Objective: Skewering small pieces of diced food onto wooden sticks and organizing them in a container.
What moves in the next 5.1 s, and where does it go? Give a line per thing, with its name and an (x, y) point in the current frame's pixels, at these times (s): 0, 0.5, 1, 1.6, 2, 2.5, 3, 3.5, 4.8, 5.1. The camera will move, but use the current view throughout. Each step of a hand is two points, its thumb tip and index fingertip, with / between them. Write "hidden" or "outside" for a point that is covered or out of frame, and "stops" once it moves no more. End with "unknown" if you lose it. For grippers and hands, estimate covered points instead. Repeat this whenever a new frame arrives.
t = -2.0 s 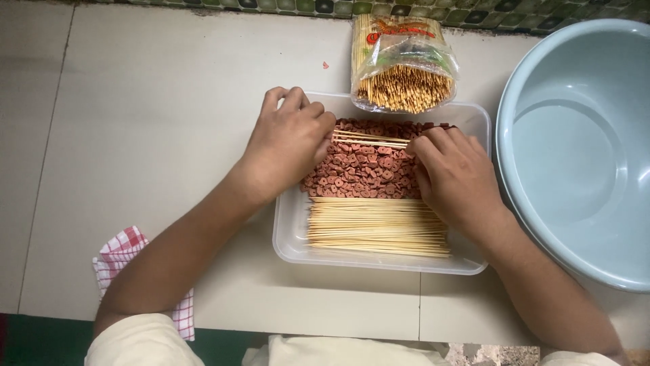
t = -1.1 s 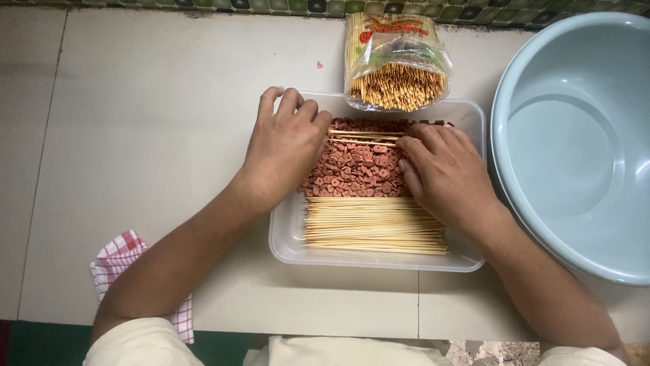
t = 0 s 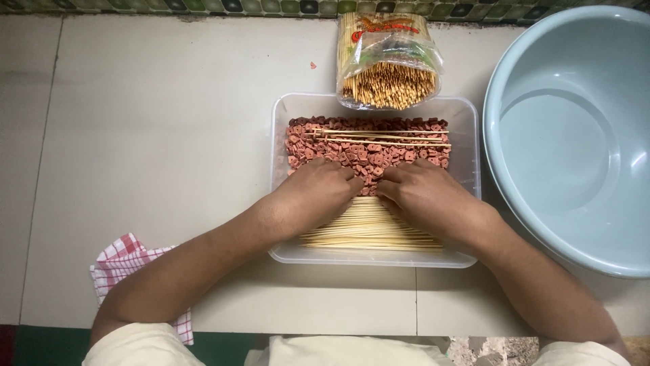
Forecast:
wooden skewer: hidden hidden (374, 196) (410, 158) (435, 166) (447, 163) stops
left hand: (348, 203)/(350, 191) (348, 205)/(350, 191) (352, 199)/(351, 189) (336, 156)/(337, 140) (350, 164)/(350, 152) (339, 173)/(344, 162) (331, 179)/(349, 172) (355, 147)/(363, 135) (372, 157)/(368, 134) (360, 155)/(353, 149)
right hand: (387, 202)/(380, 192) (390, 202)/(382, 191) (390, 199)/(382, 191) (393, 162)/(395, 160) (389, 173)/(383, 163) (396, 165)/(391, 154) (397, 169)/(391, 154) (401, 153)/(397, 147) (394, 160)/(388, 151) (394, 158)/(389, 151)

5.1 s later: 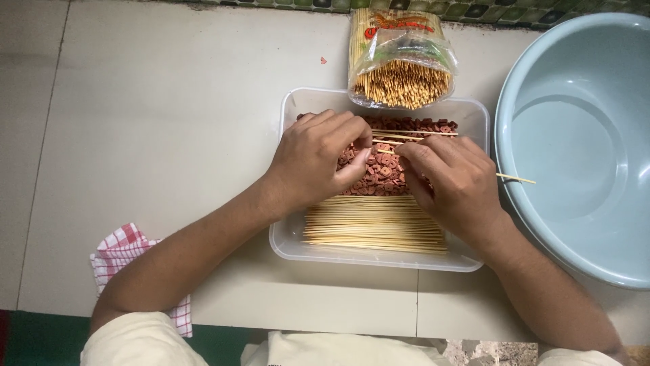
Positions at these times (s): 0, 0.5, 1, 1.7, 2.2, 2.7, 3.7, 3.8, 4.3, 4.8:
wooden skewer: (455, 167) (391, 131) (385, 130) (386, 131) (387, 132) (389, 133) (389, 133) (389, 133) (389, 133) hidden
left hand: (369, 154)/(363, 147) (311, 131)/(311, 129) (310, 133)/(314, 126) (313, 136)/(315, 129) (321, 137)/(322, 127) (360, 194)/(360, 186) (351, 209)/(350, 197) (352, 210)/(351, 197) (350, 201)/(349, 196) (358, 163)/(361, 153)
right hand: (403, 158)/(399, 151) (422, 155)/(417, 145) (416, 158)/(410, 147) (410, 158)/(411, 150) (410, 160)/(409, 147) (391, 201)/(386, 198) (390, 207)/(387, 200) (389, 207)/(388, 199) (388, 203)/(388, 198) (398, 174)/(393, 167)

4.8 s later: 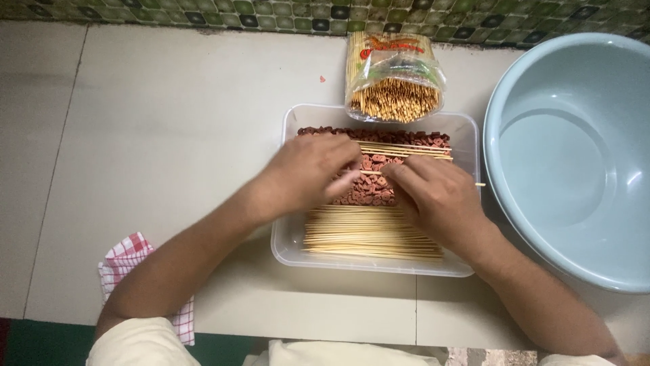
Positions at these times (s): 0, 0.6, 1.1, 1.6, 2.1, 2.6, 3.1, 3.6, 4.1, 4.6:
wooden skewer: (408, 177) (441, 181) (444, 181) (444, 182) (443, 181) (445, 176) (444, 177) stops
left hand: (355, 172)/(358, 164) (354, 173)/(359, 161) (334, 172)/(346, 158) (336, 173)/(348, 163) (335, 174)/(348, 168) (355, 163)/(367, 158) (361, 164)/(369, 155) (358, 167)/(383, 128) (362, 171)/(381, 124) (356, 169)/(357, 159)
right hand: (392, 182)/(387, 176) (398, 181)/(384, 175) (400, 179)/(391, 172) (399, 181)/(391, 173) (399, 178)/(390, 171) (405, 170)/(397, 163) (403, 171)/(392, 165) (404, 171)/(390, 166) (402, 172)/(390, 172) (399, 170)/(388, 168)

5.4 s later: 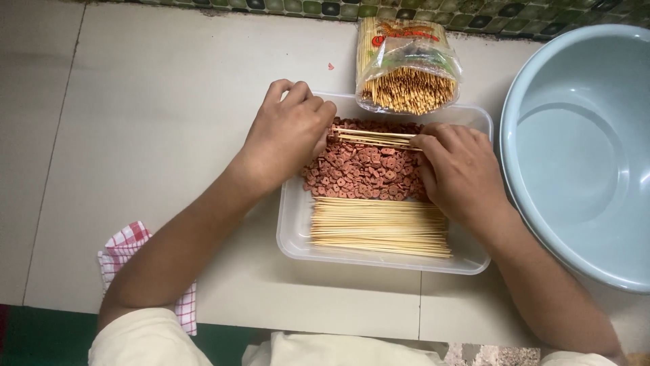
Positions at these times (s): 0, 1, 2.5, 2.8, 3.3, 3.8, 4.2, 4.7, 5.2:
wooden skewer: hidden hidden hidden hidden hidden hidden (431, 177) (456, 176) (453, 174)
left hand: (318, 126)/(323, 122) (323, 129)/(327, 121) (361, 217)/(361, 203) (359, 211)/(358, 205) (359, 213)/(354, 206) (361, 213)/(356, 205) (366, 182)/(360, 170) (368, 169)/(367, 162) (335, 160)/(345, 150)
right hand: (422, 158)/(414, 144) (414, 161)/(411, 145) (386, 221)/(383, 208) (387, 217)/(382, 209) (389, 214)/(385, 203) (393, 209)/(388, 200) (399, 183)/(405, 186) (401, 178)/(402, 173) (404, 179)/(404, 172)

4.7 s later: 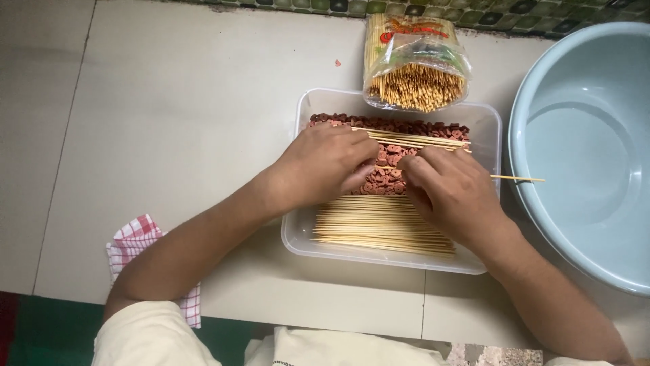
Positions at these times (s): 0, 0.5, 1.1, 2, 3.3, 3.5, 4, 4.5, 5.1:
wooden skewer: (461, 174) (459, 172) (467, 165) (470, 165) (467, 166) (466, 166) (467, 168) (466, 168) (403, 139)
left hand: (372, 166)/(372, 159) (340, 157)/(350, 147) (377, 153)/(378, 141) (362, 171)/(374, 161) (380, 145)/(393, 135) (382, 147)/(396, 138) (387, 153)/(400, 142) (385, 155)/(380, 145) (327, 126)/(325, 127)
right hand: (405, 176)/(407, 171) (409, 177)/(409, 170) (424, 163)/(417, 157) (429, 155)/(424, 148) (424, 158)/(419, 152) (423, 158)/(417, 153) (420, 161)/(414, 158) (423, 160)/(414, 156) (436, 156)/(431, 157)

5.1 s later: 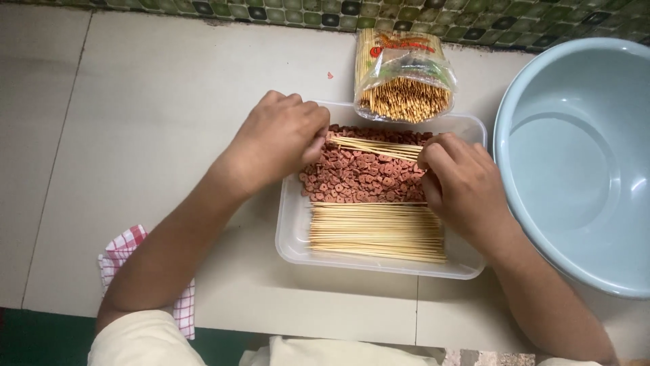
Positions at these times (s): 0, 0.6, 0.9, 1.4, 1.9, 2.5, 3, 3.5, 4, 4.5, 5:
wooden skewer: hidden hidden hidden hidden hidden hidden hidden hidden (384, 188) (408, 167) (443, 182)
left hand: (321, 135)/(318, 137) (316, 135)/(319, 127) (316, 136)/(318, 128) (317, 137)/(320, 130) (371, 197)/(377, 184) (362, 206)/(359, 196) (353, 216)/(350, 207) (352, 218)/(348, 211) (365, 193)/(364, 186) (339, 154)/(337, 145) (344, 179)/(352, 165)
right hand: (427, 164)/(422, 166) (414, 162)/(408, 148) (413, 163)/(406, 147) (406, 170)/(403, 151) (401, 188)/(390, 170) (384, 224)/(378, 212) (388, 219)/(382, 207) (387, 219)/(384, 207) (388, 198)/(382, 194) (406, 174)/(401, 164) (405, 182)/(400, 174)

